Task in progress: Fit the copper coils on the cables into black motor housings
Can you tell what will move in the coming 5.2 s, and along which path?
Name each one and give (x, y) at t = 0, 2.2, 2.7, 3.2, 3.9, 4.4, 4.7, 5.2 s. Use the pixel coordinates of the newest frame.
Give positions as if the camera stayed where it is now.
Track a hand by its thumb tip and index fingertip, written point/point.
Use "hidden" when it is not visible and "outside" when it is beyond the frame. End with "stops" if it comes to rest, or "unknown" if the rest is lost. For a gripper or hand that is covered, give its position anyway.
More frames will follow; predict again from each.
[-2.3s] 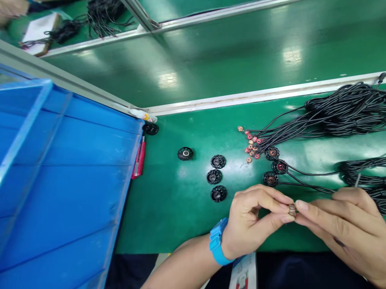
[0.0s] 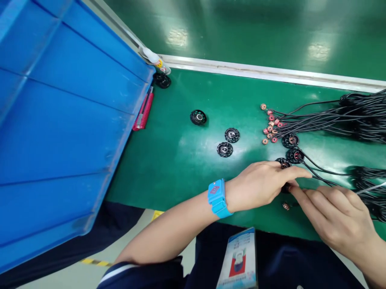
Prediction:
black motor housing: (286, 187) (291, 186) (293, 184) (295, 179) stops
copper coil on black cable: (289, 187) (294, 187) (295, 183) (296, 180) stops
copper coil on black cable: (286, 206) (286, 206) (286, 206) (288, 205) (302, 214) (317, 223) (320, 222) (314, 219)
thin screwdriver: (365, 190) (334, 198) (358, 223) outside (373, 245) (363, 240) (357, 237) (361, 230)
left hand: (278, 180)/(308, 176) (290, 194)/(298, 183) (291, 185)/(298, 183) (290, 207)/(288, 204) (305, 219)/(311, 217) (318, 221)/(319, 219) (318, 219)/(315, 221) (328, 229)/(318, 216)
right hand: (304, 198)/(293, 188) (328, 200)/(329, 205) unknown

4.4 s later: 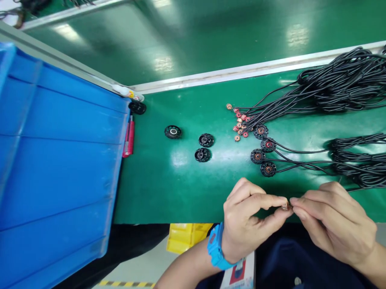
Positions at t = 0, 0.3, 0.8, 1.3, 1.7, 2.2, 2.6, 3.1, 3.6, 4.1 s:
copper coil on black cable: (288, 206) (287, 205) (283, 203) (285, 202) (342, 197) (318, 199) (300, 204) (300, 205) (299, 201) (297, 198)
thin screwdriver: (326, 214) (319, 212) (326, 204) (332, 197) (379, 205) (358, 216) (346, 202) (355, 182) (356, 225) (343, 219)
left hand: (289, 204)/(285, 203) (286, 202)/(281, 205) (294, 211)/(286, 200) (294, 212)/(290, 202) (238, 166)/(229, 149) (295, 213)/(282, 191) (305, 218)/(297, 218) (307, 219)/(298, 213) (303, 214)/(294, 211) (299, 209)/(291, 208)
right hand: (297, 209)/(295, 206) (287, 216)/(289, 183) (298, 202)/(287, 193) (300, 201)/(292, 204) (346, 194)/(341, 198) (324, 195)/(322, 198) (310, 199)/(304, 204) (309, 207)/(307, 209) (320, 208)/(312, 205) (317, 199)/(311, 205)

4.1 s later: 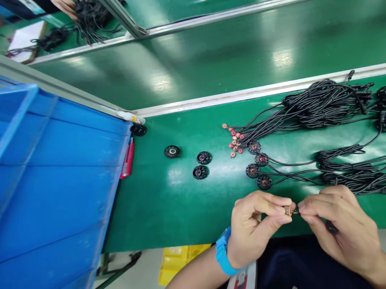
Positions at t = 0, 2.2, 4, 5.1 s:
black motor housing: (201, 173) (255, 204) (264, 201) (266, 199)
copper coil on black cable: (289, 210) (274, 207) (268, 201) (268, 201)
thin screwdriver: (331, 227) (329, 186) (283, 203) hidden
left hand: (291, 220)/(284, 220) (269, 211)/(263, 190) (273, 209)/(264, 206) (272, 206)/(264, 204)
right hand: (308, 210)/(303, 216) (292, 212)/(280, 208) (331, 225)/(326, 245) unknown

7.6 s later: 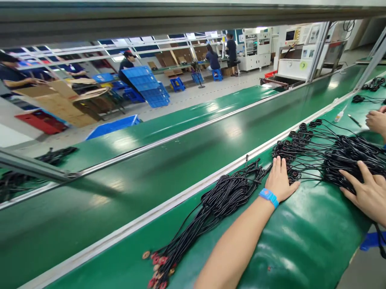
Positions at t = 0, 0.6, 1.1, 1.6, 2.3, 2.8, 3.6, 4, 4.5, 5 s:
thin screwdriver: hidden hidden hidden hidden hidden hidden hidden hidden (211, 271) (216, 259)
small bunch of black cables with coils: hidden hidden hidden hidden (201, 208) (255, 255) (239, 276) (234, 276) outside (241, 270)
red copper coil on black cable: hidden hidden hidden hidden hidden hidden outside outside (194, 278) outside
left hand: (300, 184)/(284, 160) (311, 202)/(296, 173) (187, 263)/(180, 259) (173, 255)/(177, 258) (169, 243)/(179, 245) outside outside outside outside outside

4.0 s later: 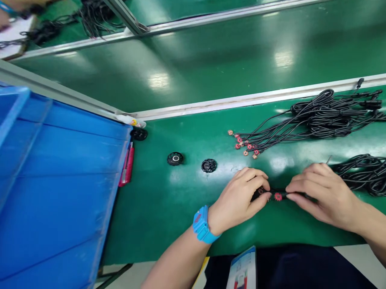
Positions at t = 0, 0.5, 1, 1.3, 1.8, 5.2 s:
thin screwdriver: hidden (366, 165) (312, 159) (316, 157) (317, 159) hidden
small bunch of black cables with coils: (326, 178) (316, 190) (331, 178) (336, 179) stops
red copper coil on black cable: (278, 196) (310, 160) (267, 173) (266, 174) (272, 184) hidden
left hand: (271, 197)/(270, 194) (270, 177)/(271, 181) (278, 203)/(272, 186) (270, 186)/(261, 175) (275, 192)/(266, 184) unknown
right hand: (292, 195)/(289, 193) (321, 164)/(327, 160) (278, 175)/(277, 172) (279, 178)/(278, 175) (279, 186)/(276, 181) unknown

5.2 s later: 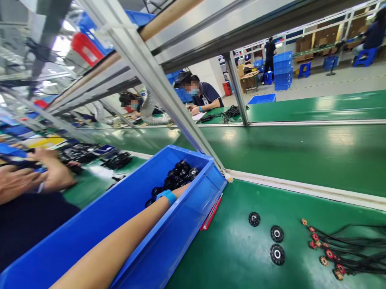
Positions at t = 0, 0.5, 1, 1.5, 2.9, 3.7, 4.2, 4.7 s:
handful of black motor housings: hidden hidden (242, 259) (282, 255) (265, 252) stops

